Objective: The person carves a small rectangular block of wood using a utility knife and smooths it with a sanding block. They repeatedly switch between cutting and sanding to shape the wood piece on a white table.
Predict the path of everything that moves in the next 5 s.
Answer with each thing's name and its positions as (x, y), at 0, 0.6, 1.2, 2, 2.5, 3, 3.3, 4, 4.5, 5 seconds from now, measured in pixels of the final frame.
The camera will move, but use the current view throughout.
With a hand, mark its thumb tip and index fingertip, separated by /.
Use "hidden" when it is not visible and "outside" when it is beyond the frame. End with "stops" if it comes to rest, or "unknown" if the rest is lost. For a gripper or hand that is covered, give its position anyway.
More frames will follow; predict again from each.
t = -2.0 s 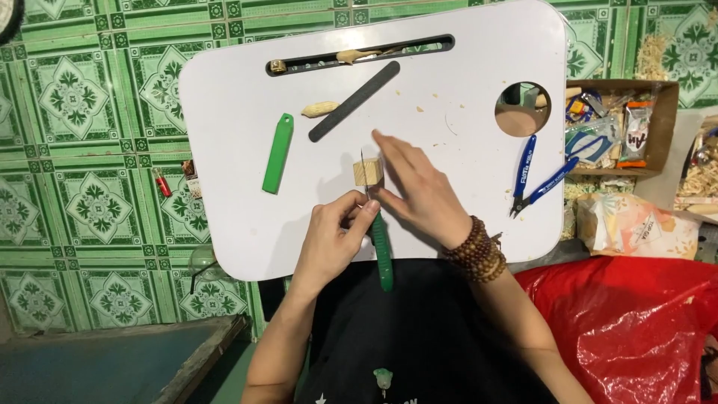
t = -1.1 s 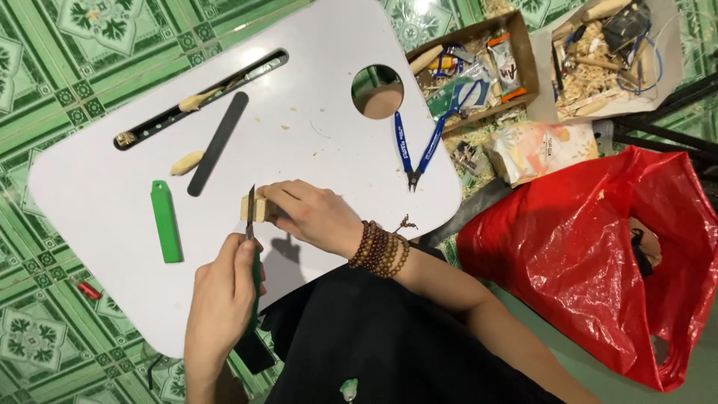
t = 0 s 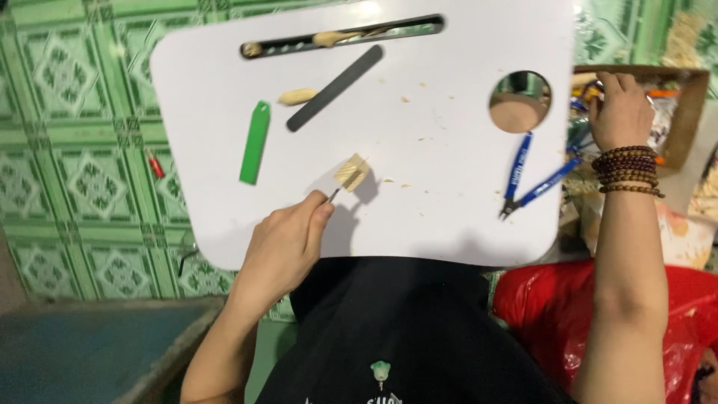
large tapered carved wood piece: (583, 80) (589, 114) (598, 162) (380, 167) (362, 214) (533, 250) (456, 221) (463, 175) (563, 131) (445, 141)
right hand: (596, 96)/(600, 74) (602, 103)/(608, 97) (642, 204)/(663, 195) (484, 194)/(486, 176) (425, 225)/(445, 200) (452, 214)/(457, 207) (458, 230)/(476, 216) (439, 202)/(433, 208) (445, 204)/(436, 213) (474, 193)/(457, 192)

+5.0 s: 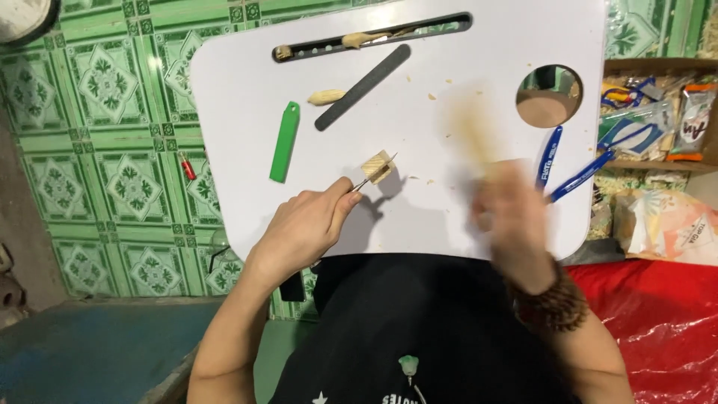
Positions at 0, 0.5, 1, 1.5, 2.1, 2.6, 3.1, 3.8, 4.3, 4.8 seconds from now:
large tapered carved wood piece: (475, 132) (418, 165) (683, 131) (424, 166) (466, 170) (497, 229) (392, 181) (443, 168) (483, 185) (407, 180)
left hand: (358, 190)/(349, 211) (358, 194)/(342, 214) (357, 189)/(342, 212) (353, 191)/(348, 213) (349, 191)/(348, 211) (346, 192)/(344, 212) (343, 193)/(346, 205) (346, 188)/(348, 204) (348, 190)/(338, 207) (341, 188)/(348, 203)
right hand: (501, 187)/(484, 187) (456, 205)/(456, 194) (592, 183)/(558, 197) (454, 203)/(444, 211) (431, 211)/(436, 215) (407, 214)/(416, 214) (417, 219)/(425, 217) (439, 196)/(468, 200) (484, 226)/(495, 198) (427, 221)/(442, 219)

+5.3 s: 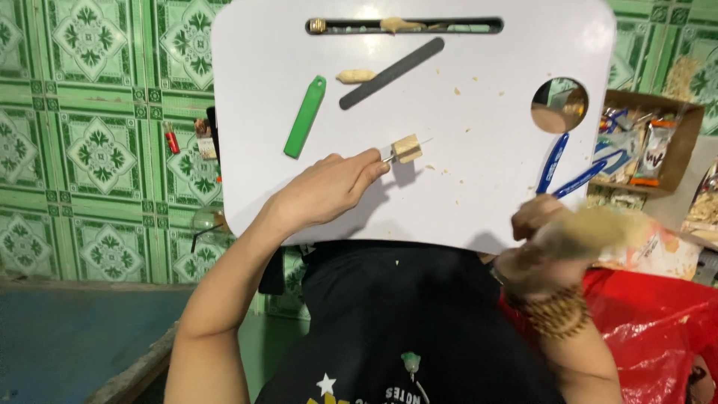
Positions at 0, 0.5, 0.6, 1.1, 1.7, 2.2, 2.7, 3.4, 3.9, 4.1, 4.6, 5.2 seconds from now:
green-handled utility knife: (385, 159) (385, 161) (387, 162) (388, 162) (392, 164) (396, 162) (399, 159) (400, 160) (396, 158) (398, 158) (394, 155) (380, 156)
large tapered carved wood piece: (589, 232) (516, 158) (562, 175) (567, 136) (590, 122) (447, 144) (423, 147) (479, 142) (421, 168) (514, 150) (507, 165) (433, 141)
left hand: (380, 163)/(371, 185) (382, 166)/(373, 184) (380, 165)/(371, 184) (383, 166)/(369, 189) (391, 170)/(368, 191) (394, 161)/(372, 190) (396, 158)/(369, 190) (398, 158)/(366, 191) (398, 160)/(367, 191) (395, 163)/(366, 188) (395, 164)/(374, 188) (371, 156)/(370, 175)
right hand: (449, 191)/(468, 195) (472, 196)/(483, 189) (460, 198)/(468, 194) (531, 179)/(520, 185) (554, 173)/(527, 179) (489, 170)/(472, 183) (474, 175)/(473, 180) (486, 184)/(475, 187) (456, 196)/(445, 211) (522, 199)/(506, 197) (515, 191)/(494, 202) (410, 175)/(440, 131)

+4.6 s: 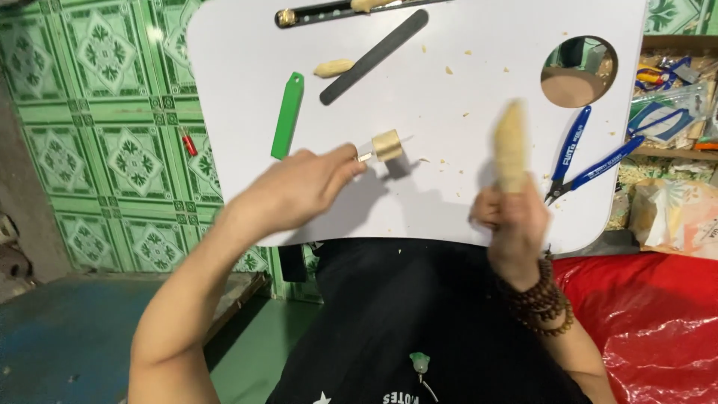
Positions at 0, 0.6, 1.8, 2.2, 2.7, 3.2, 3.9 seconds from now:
small rectangular wood block: (387, 146) (387, 146) (348, 163) (349, 160) (346, 162) (306, 193) (323, 171)
green-handled utility knife: (362, 158) (349, 160) (284, 166) (302, 144) (337, 135) (358, 158) (383, 198)
large tapered carved wood piece: (512, 148) (420, 130) (399, 117) stops
left hand: (363, 169)/(352, 192) (338, 162)/(347, 177) (301, 183)/(310, 164) (313, 160)/(292, 115) (343, 188)/(323, 135) (314, 209)/(284, 178) (331, 180)/(304, 163)
right hand: (513, 182)/(492, 194) (392, 172)/(417, 123) (349, 172)/(333, 143) (354, 170)/(339, 144) (353, 170)/(333, 146) (377, 193)/(382, 157) (381, 218)/(387, 196)

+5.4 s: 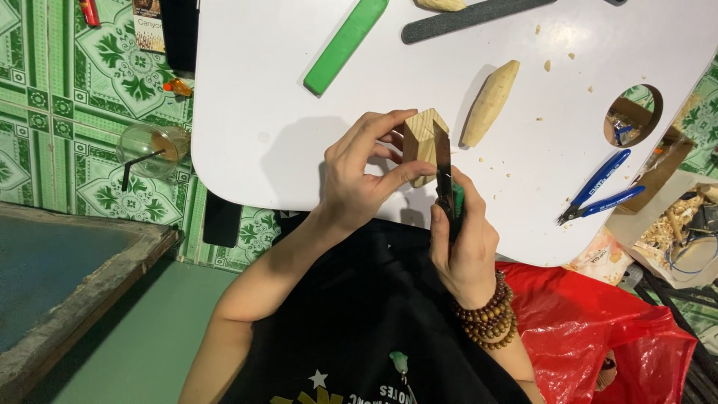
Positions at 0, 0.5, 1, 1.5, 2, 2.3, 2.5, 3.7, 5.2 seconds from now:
small rectangular wood block: (424, 141) (428, 140) (428, 139) (441, 141) (442, 140) (441, 137) (439, 136) stops
green-handled utility knife: (447, 186) (449, 192) (451, 197) (457, 190) (463, 189) (471, 193) (468, 195) (460, 186) (455, 179)
left hand: (429, 167)/(406, 112) (429, 158)/(417, 118) (429, 153)/(422, 124) (433, 154)/(433, 130) (423, 140)/(433, 123) (422, 139)/(430, 121) (435, 153)/(429, 121) (439, 153)/(433, 127) (432, 149)/(431, 122)
right hand: (438, 206)/(454, 171) (439, 213)/(456, 179) (440, 216)/(458, 191) (448, 228)/(471, 187) (462, 227)/(472, 182) (469, 229)/(487, 189) (458, 219)/(493, 176) (450, 213)/(473, 169) (452, 215)/(458, 157)

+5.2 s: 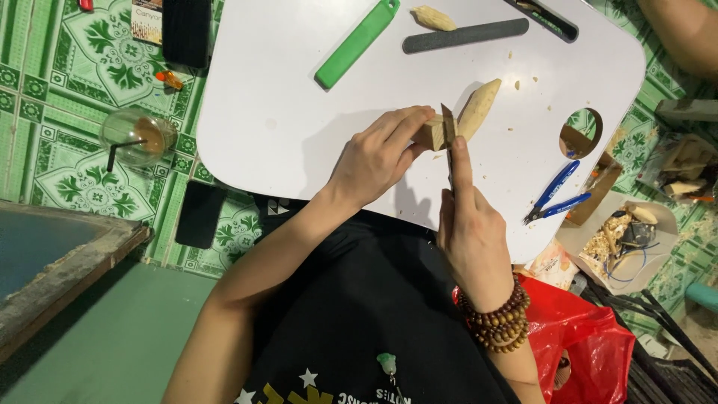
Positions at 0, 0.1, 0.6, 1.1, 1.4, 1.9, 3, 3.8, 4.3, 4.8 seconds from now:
small rectangular wood block: (435, 131) (436, 133) (433, 126) (432, 126) (434, 128) (434, 129) (466, 247) (468, 210) (459, 207) (459, 206)
green-handled utility knife: (452, 164) (453, 167) (447, 156) (448, 153) (448, 154) (453, 161) (470, 258) (475, 237) stops
left hand: (429, 140)/(432, 113) (427, 141)/(431, 116) (429, 136)/(431, 108) (428, 134)/(429, 106) (430, 137)/(431, 107) (429, 142)/(433, 111) (469, 270)/(485, 227) (478, 234)/(475, 200) (466, 230)/(465, 199) (467, 230)/(467, 199)
right hand: (448, 197)/(456, 142) (451, 200)/(458, 144) (444, 188)/(458, 138) (445, 189)/(457, 136) (446, 186)/(456, 132) (445, 195)/(459, 138) (453, 256)/(451, 255) (462, 240)/(464, 251) stops

